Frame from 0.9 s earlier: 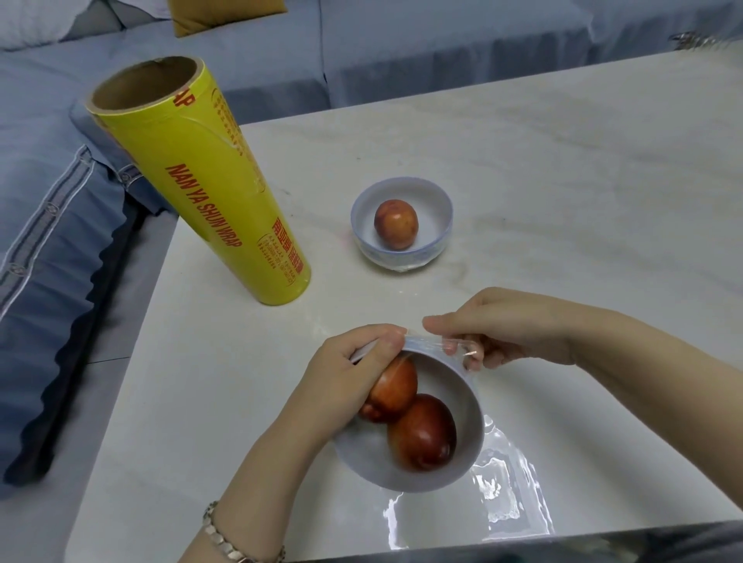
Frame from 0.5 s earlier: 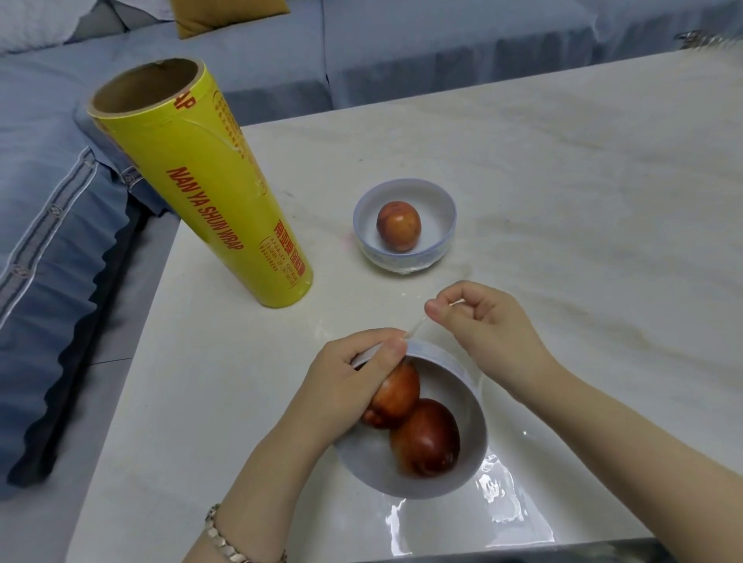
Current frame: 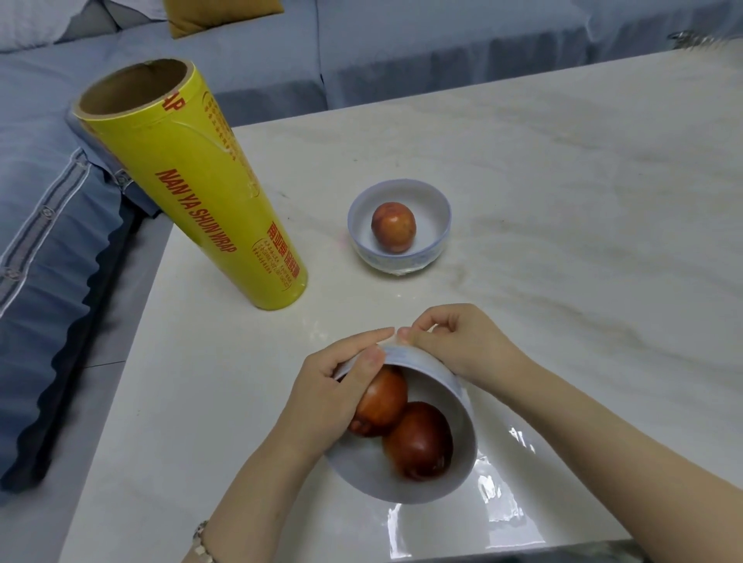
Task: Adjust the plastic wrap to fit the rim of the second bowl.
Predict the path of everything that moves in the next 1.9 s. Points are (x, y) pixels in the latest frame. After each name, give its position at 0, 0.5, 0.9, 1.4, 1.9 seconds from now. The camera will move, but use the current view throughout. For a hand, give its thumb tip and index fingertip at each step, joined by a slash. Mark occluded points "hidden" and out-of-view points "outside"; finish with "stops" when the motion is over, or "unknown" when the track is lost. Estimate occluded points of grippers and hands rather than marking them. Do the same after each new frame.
pale blue bowl with two nectarines: (402, 425) (402, 427) (400, 422) (390, 418) (383, 410)
clear plastic wrap sheet: (421, 419) (419, 423) (416, 419) (403, 417) (397, 410)
left hand: (386, 345)/(399, 335) (385, 347)/(405, 338) (379, 333)/(395, 337) (343, 332)/(371, 340) (325, 322)/(358, 339)
right hand: (392, 326)/(405, 343) (422, 345)/(392, 352) (430, 315)/(415, 349) (433, 368)/(399, 344) (422, 372)/(411, 341)

